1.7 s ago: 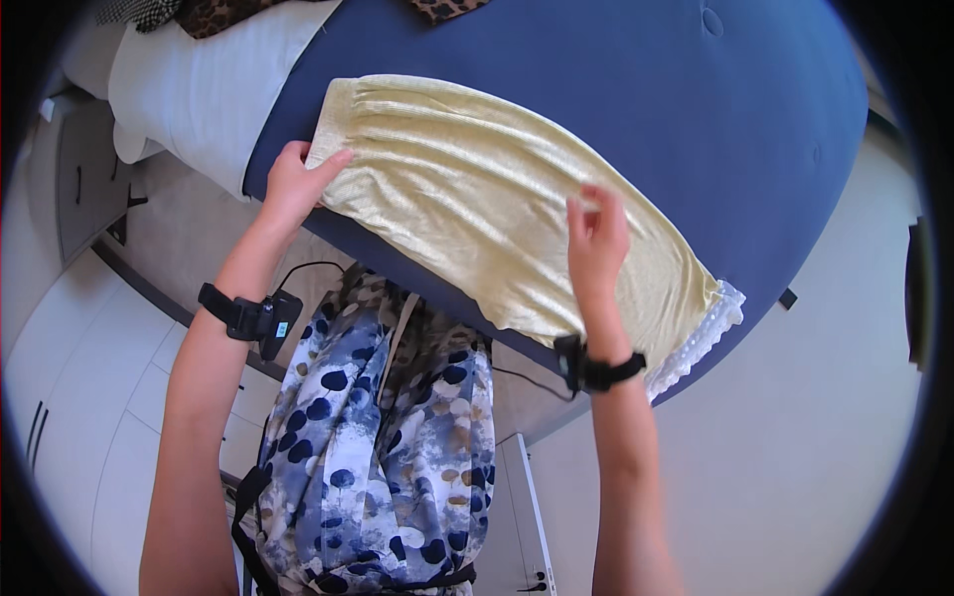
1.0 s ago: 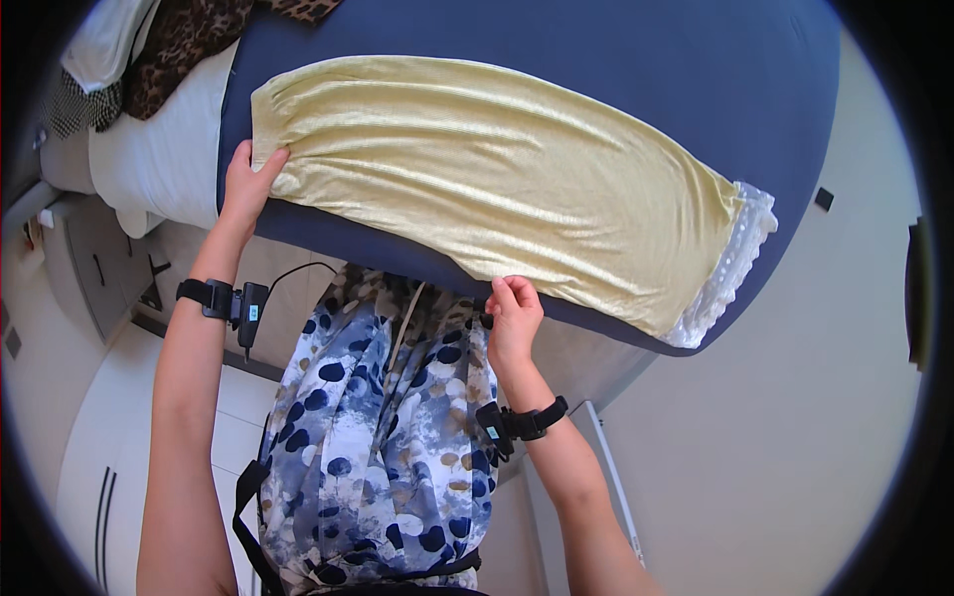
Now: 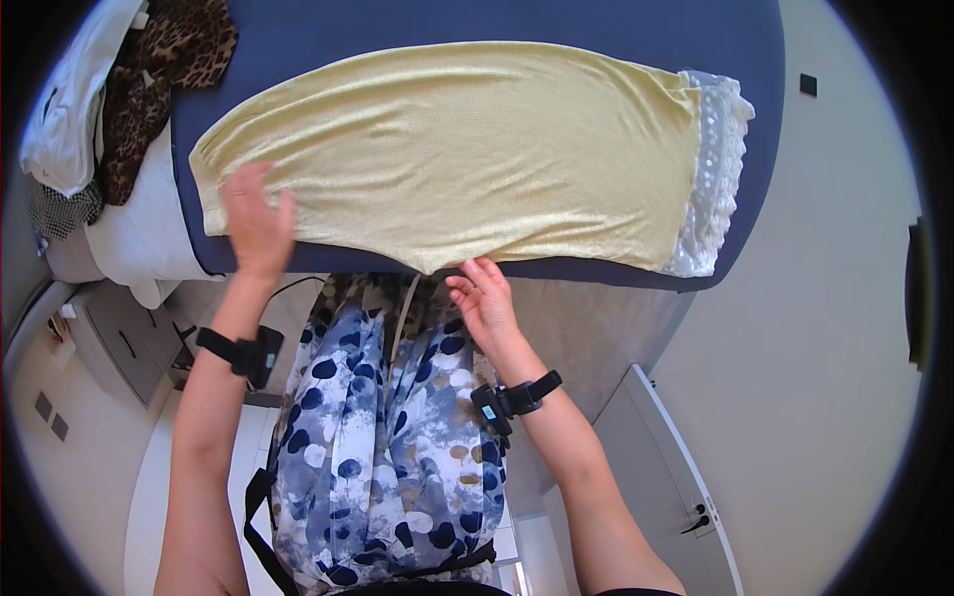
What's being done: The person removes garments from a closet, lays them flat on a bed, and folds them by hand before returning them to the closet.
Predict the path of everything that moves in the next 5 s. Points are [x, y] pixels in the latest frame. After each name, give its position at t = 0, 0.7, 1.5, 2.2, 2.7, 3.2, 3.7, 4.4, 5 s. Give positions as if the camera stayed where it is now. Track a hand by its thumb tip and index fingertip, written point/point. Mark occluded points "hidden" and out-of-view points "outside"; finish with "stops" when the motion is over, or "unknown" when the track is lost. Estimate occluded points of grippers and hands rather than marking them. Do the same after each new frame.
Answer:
pale yellow pants with white lace hems: [470, 152] [474, 138] [505, 142] [467, 138] [440, 130] [404, 142] [417, 139] [422, 139] [414, 135]
left hand: [283, 187]/[268, 161] [379, 249]/[384, 236] [379, 254]/[376, 237] [373, 256]/[369, 243] [359, 201]/[354, 186] [429, 99]/[437, 44] [437, 113]/[444, 52] [431, 108]/[438, 51] [413, 81]/[415, 41]
right hand: [470, 257]/[466, 251] [492, 242]/[484, 247] [683, 263]/[685, 272] [637, 260]/[645, 265] [672, 51]/[672, 35] [658, 17]/[661, 15] [670, 18]/[679, 21] [710, 46]/[718, 48] [711, 54]/[710, 62]

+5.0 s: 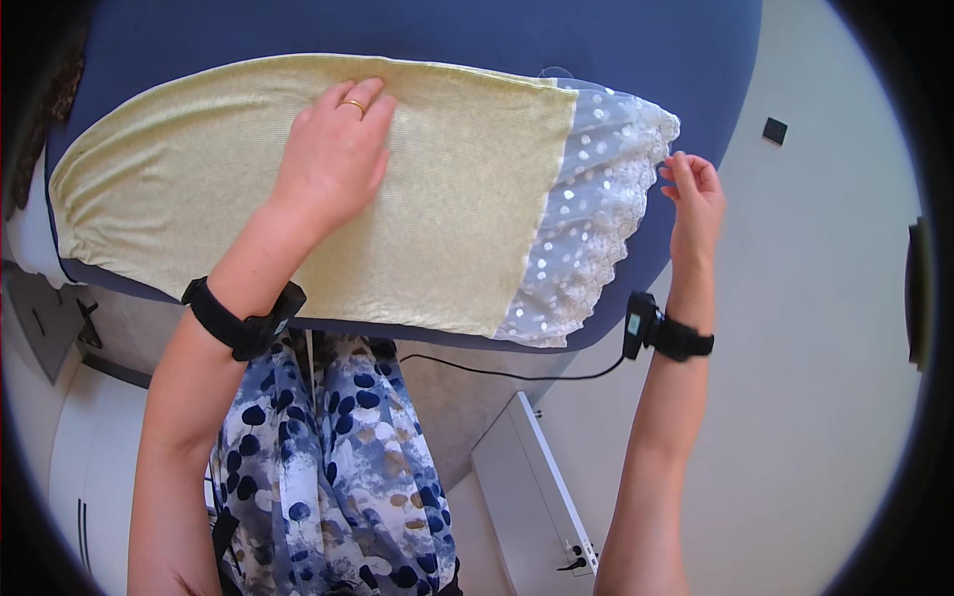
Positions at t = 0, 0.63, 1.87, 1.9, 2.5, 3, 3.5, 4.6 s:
pale yellow pants with white lace hems: [365, 197] [375, 197] [371, 206] [371, 206] [367, 214] [363, 204] [393, 224] [375, 204]
left hand: [374, 136]/[386, 91] [360, 93]/[376, 48] [360, 98]/[382, 57] [360, 98]/[382, 57] [382, 120]/[401, 76] [499, 234]/[495, 214] [604, 164]/[627, 132] [643, 132]/[644, 123]
right hand: [679, 149]/[674, 154] [651, 175]/[656, 171] [600, 269]/[593, 272] [593, 284]/[585, 286] [569, 335]/[590, 320] [570, 330]/[578, 325] [555, 323]/[558, 323] [544, 320]/[557, 322]

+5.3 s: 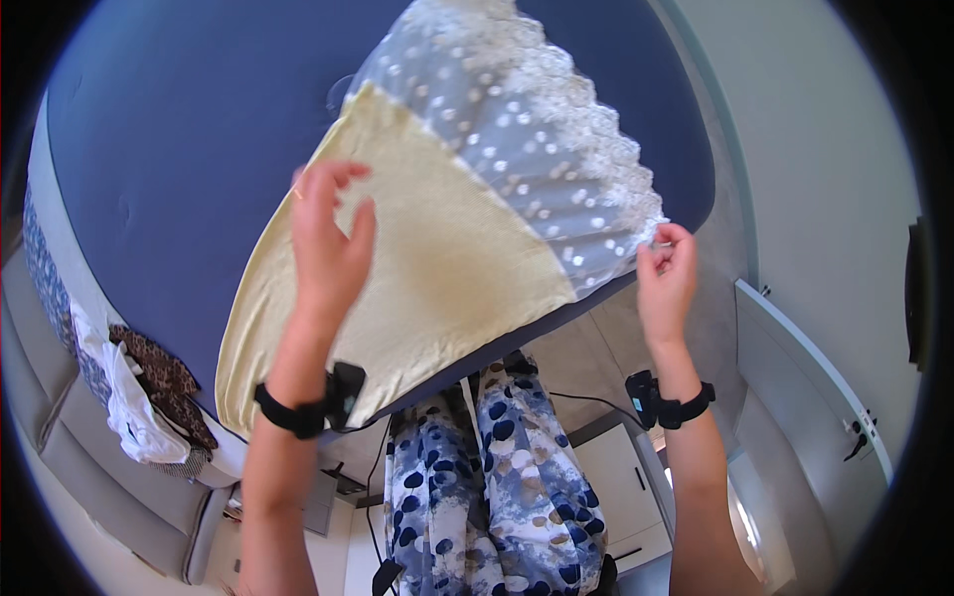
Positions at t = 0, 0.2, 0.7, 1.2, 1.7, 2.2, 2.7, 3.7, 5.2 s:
pale yellow pants with white lace hems: [410, 261] [420, 249] [420, 249] [430, 249] [426, 250] [495, 186] [501, 197] [495, 205] [393, 258]
left hand: [360, 199]/[358, 172] [396, 322]/[394, 303] [334, 414]/[319, 404] [307, 391]/[309, 381] [280, 442]/[261, 385] [359, 343]/[344, 311] [342, 329]/[340, 310] [320, 252]/[313, 247] [287, 340]/[274, 334]
right hand: [642, 243]/[658, 226] [563, 284]/[561, 254] [466, 317]/[447, 290] [442, 373]/[426, 356] [467, 349]/[454, 336] [457, 357]/[465, 344] [456, 198]/[496, 181] [439, 359]/[451, 353] [417, 375]/[418, 367]

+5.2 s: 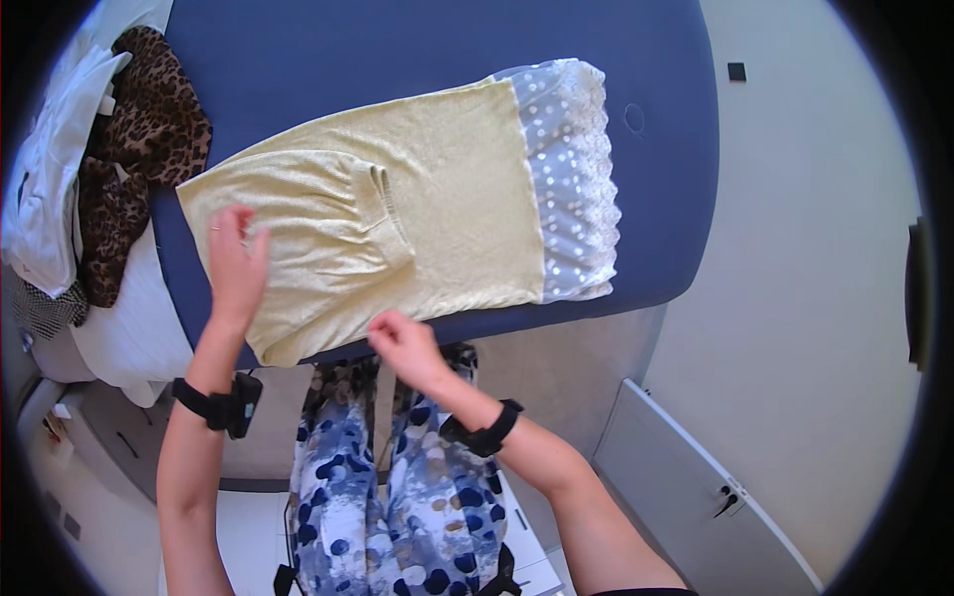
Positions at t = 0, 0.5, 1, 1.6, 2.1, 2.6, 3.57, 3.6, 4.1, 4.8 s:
pale yellow pants with white lace hems: [410, 209] [408, 229] [399, 248] [393, 253] [399, 257] [421, 218] [317, 237] [315, 241] [322, 246] [321, 248]
left hand: [260, 224]/[248, 209] [370, 260]/[354, 244] [339, 273]/[323, 249] [331, 280]/[314, 262] [460, 212]/[432, 212] [543, 175]/[523, 155] [208, 213]/[206, 201] [211, 213]/[209, 203] [238, 300]/[233, 292] [260, 349]/[254, 330]
right hand: [372, 329]/[373, 322] [592, 138]/[593, 131] [558, 127]/[564, 116] [552, 204]/[559, 202] [531, 331]/[542, 313] [533, 353]/[541, 325] [266, 376]/[265, 353] [270, 368]/[271, 346] [305, 398]/[307, 390] [431, 346]/[424, 340]

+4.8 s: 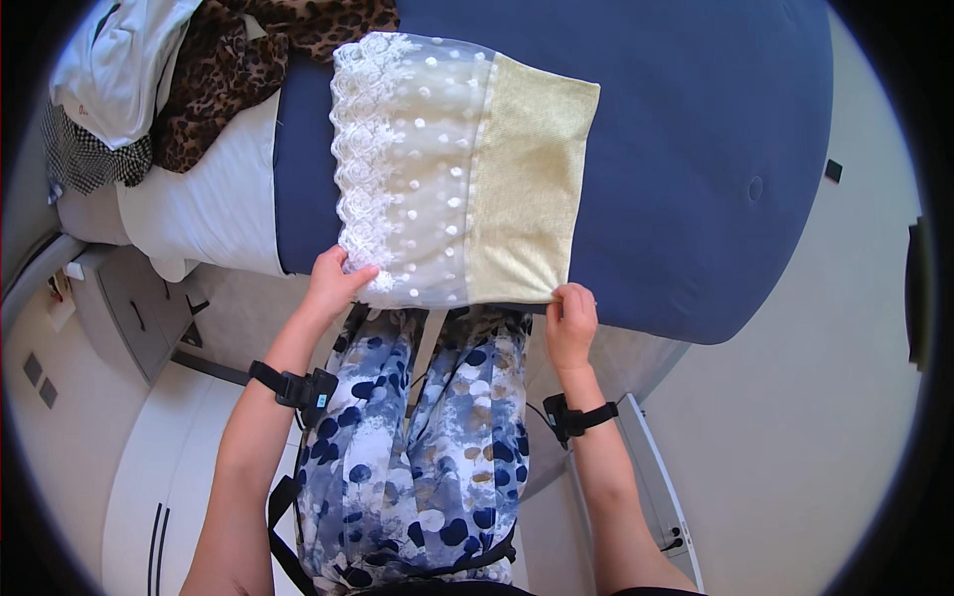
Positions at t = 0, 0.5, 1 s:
left hand: [376, 268]/[368, 247] [369, 266]/[348, 242] [401, 267]/[396, 235]
right hand: [560, 295]/[559, 289] [564, 276]/[582, 266] [550, 224]/[552, 215]

